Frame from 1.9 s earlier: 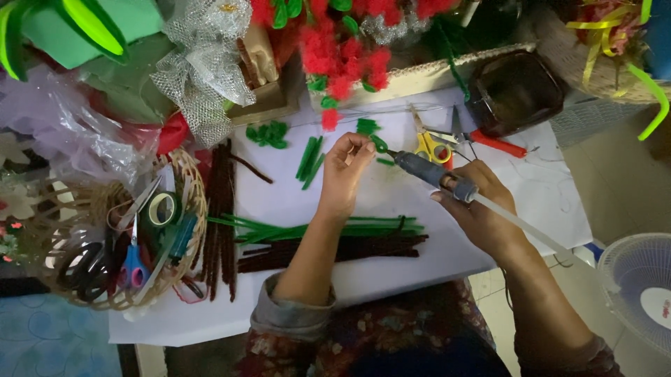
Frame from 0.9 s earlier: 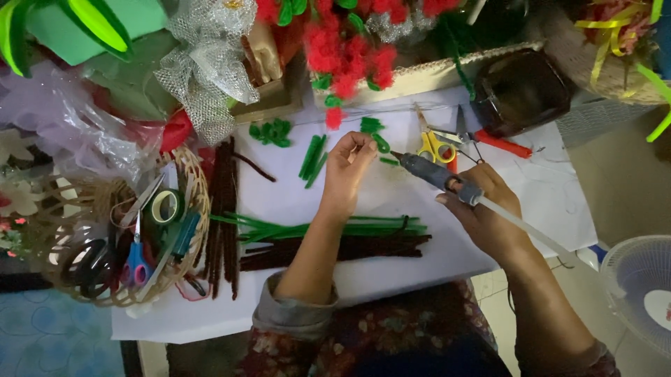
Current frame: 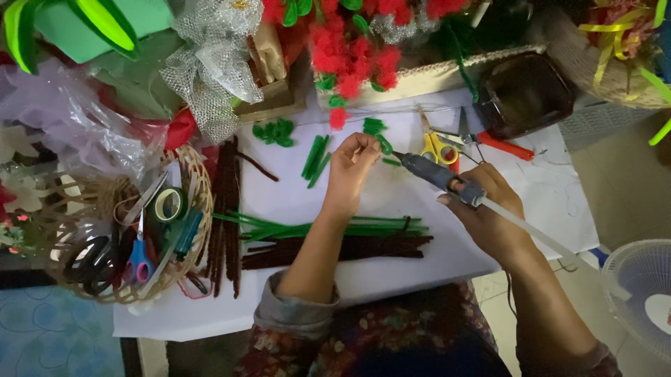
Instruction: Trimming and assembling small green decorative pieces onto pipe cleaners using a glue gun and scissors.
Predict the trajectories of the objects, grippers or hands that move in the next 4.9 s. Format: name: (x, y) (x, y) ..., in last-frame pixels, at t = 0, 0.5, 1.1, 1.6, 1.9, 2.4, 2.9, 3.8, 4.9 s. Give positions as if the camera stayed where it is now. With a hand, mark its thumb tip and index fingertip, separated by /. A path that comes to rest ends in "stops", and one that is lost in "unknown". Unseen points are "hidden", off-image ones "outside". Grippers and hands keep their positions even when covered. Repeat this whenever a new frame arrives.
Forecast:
blue hot glue gun: (438, 173) (444, 171) (443, 170) (448, 168) (445, 170) (444, 170) (525, 130) (546, 113) (546, 113)
green pipe cleaner leaf loop: (385, 145) (395, 154) (397, 158) (397, 160) (396, 159) (397, 161) (394, 156) (368, 140) (366, 140)
left hand: (380, 145)/(375, 151) (390, 153)/(389, 157) (390, 159)/(391, 161) (391, 160)/(392, 161) (390, 160)/(390, 160) (391, 160)/(389, 160) (386, 157)/(386, 159) (361, 141)/(360, 143) (359, 141)/(359, 144)
right hand: (440, 196)/(459, 181) (445, 193)/(464, 177) (443, 193)/(465, 180) (451, 189)/(472, 179) (445, 192)/(470, 183) (446, 195)/(471, 183) (512, 155)/(540, 185) (595, 106)/(607, 82) (416, 140)/(409, 135)

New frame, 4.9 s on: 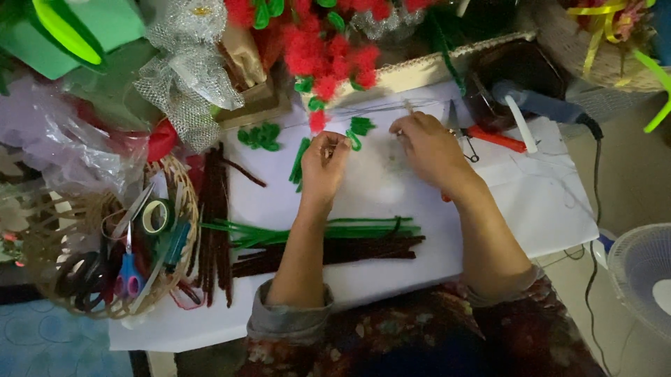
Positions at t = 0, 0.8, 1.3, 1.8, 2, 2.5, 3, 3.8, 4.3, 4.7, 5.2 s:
green pipe cleaner leaf loop: (353, 140) (373, 148) (379, 150) (380, 153) (381, 156) (381, 156) (382, 159) (372, 151) (364, 144) (372, 150) (377, 154)
left hand: (346, 142)/(346, 144) (366, 150)/(366, 154) (373, 152)/(372, 156) (374, 155)/(375, 159) (375, 156)/(377, 160) (375, 156)/(375, 158) (376, 158)/(377, 162) (367, 153)/(368, 156) (357, 146)/(359, 150) (366, 153)/(365, 156) (371, 156)/(370, 158)
right hand: (405, 138)/(397, 132) (396, 142)/(395, 140) (391, 143)/(394, 142) (385, 147)/(386, 145) (383, 146)/(384, 142) (382, 143)/(383, 141) (381, 148)/(395, 131) (411, 116)/(412, 129) (400, 130)/(412, 134) (388, 141)/(399, 120) (384, 152)/(396, 127)

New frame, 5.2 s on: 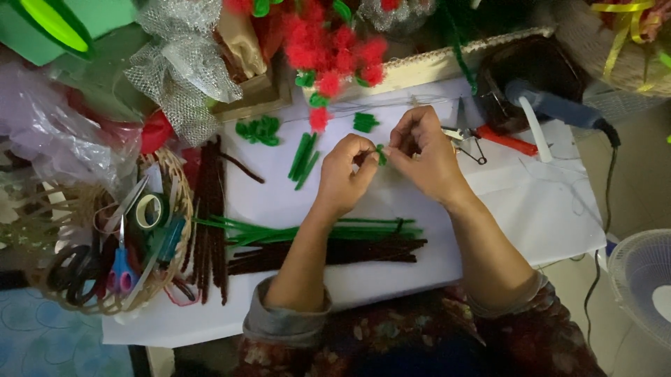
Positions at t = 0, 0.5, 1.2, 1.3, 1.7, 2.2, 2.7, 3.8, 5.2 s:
green pipe cleaner leaf loop: (381, 155) (378, 154) (366, 143) (367, 145) (377, 152) (393, 160) stops
left hand: (374, 156)/(373, 158) (372, 156)/(370, 155) (359, 145)/(357, 150) (358, 146)/(359, 151) (368, 154)/(367, 154) (371, 160)/(375, 155) (365, 143)/(369, 140) (351, 146)/(351, 146) (361, 141)/(369, 146)
right hand: (388, 152)/(401, 126) (393, 151)/(403, 126) (416, 125)/(420, 125) (423, 119)/(423, 123) (436, 111)/(426, 110) (428, 117)/(419, 115) (388, 145)/(373, 134) (379, 154)/(362, 151) (385, 150)/(372, 145)

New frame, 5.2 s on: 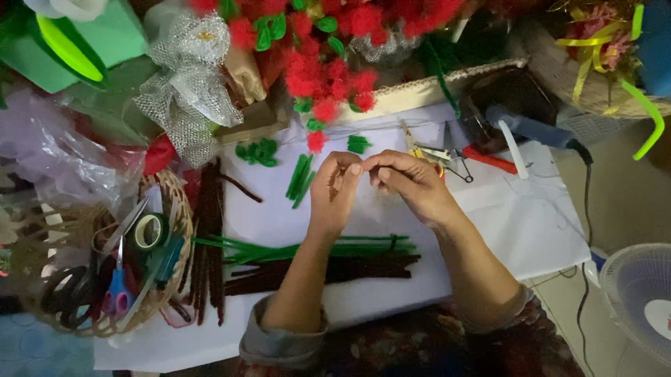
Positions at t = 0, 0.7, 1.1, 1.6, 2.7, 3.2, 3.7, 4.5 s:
left hand: (356, 162)/(363, 167) (359, 163)/(363, 162) (349, 168)/(351, 166) (343, 165)/(344, 164) (354, 170)/(363, 179) (368, 172)/(372, 176) (374, 172)/(382, 159) (364, 177)/(367, 143)
right hand: (379, 170)/(367, 166) (380, 172)/(366, 161) (368, 177)/(358, 164) (364, 185)/(347, 163) (390, 161)/(385, 159) (370, 164)/(374, 160) (398, 145)/(393, 153) (375, 161)/(381, 158)

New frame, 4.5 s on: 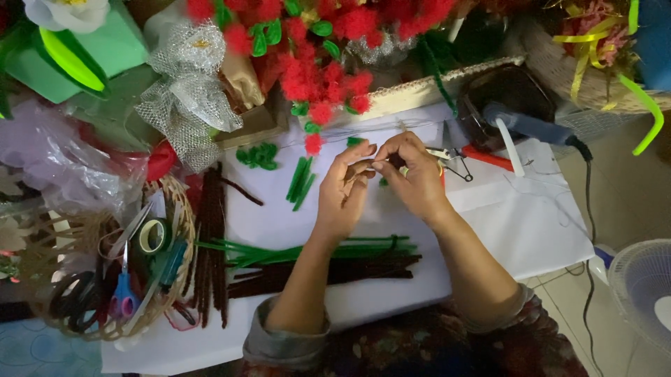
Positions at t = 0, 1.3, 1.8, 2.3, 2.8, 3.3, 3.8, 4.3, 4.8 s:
left hand: (362, 178)/(364, 145) (366, 173)/(362, 157) (344, 159)/(353, 162) (348, 161)/(352, 170) (362, 173)/(361, 163) (379, 194)/(375, 174) (368, 189)/(368, 173) (372, 186)/(366, 168) (381, 185)/(375, 170)
right hand: (373, 162)/(378, 159) (397, 158)/(381, 147) (386, 171)/(368, 153) (373, 181)/(354, 158) (402, 146)/(403, 153) (406, 172)/(400, 160) (390, 185)/(383, 156) (400, 155)/(394, 138) (409, 170)/(420, 150)

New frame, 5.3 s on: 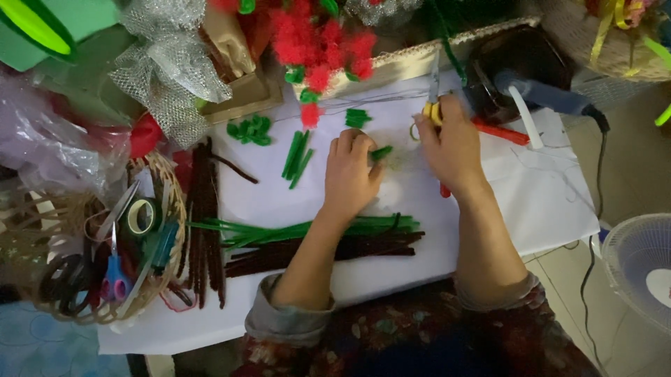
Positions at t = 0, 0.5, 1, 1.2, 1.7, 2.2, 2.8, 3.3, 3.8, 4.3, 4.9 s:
yellow-handled scissors: (432, 109) (407, 121) (397, 124) (401, 121) (406, 119) (403, 124) (406, 121) (410, 120) (408, 118) (410, 123) (414, 116)
right hand: (419, 117)/(431, 112) (396, 129)/(408, 121) (389, 133)/(399, 122) (390, 133)/(402, 121) (396, 131)/(406, 117) (394, 133)/(404, 124) (396, 131)/(408, 120) (403, 127)/(413, 118) (399, 125)/(410, 118) (399, 132)/(413, 125) (402, 123)/(413, 117)

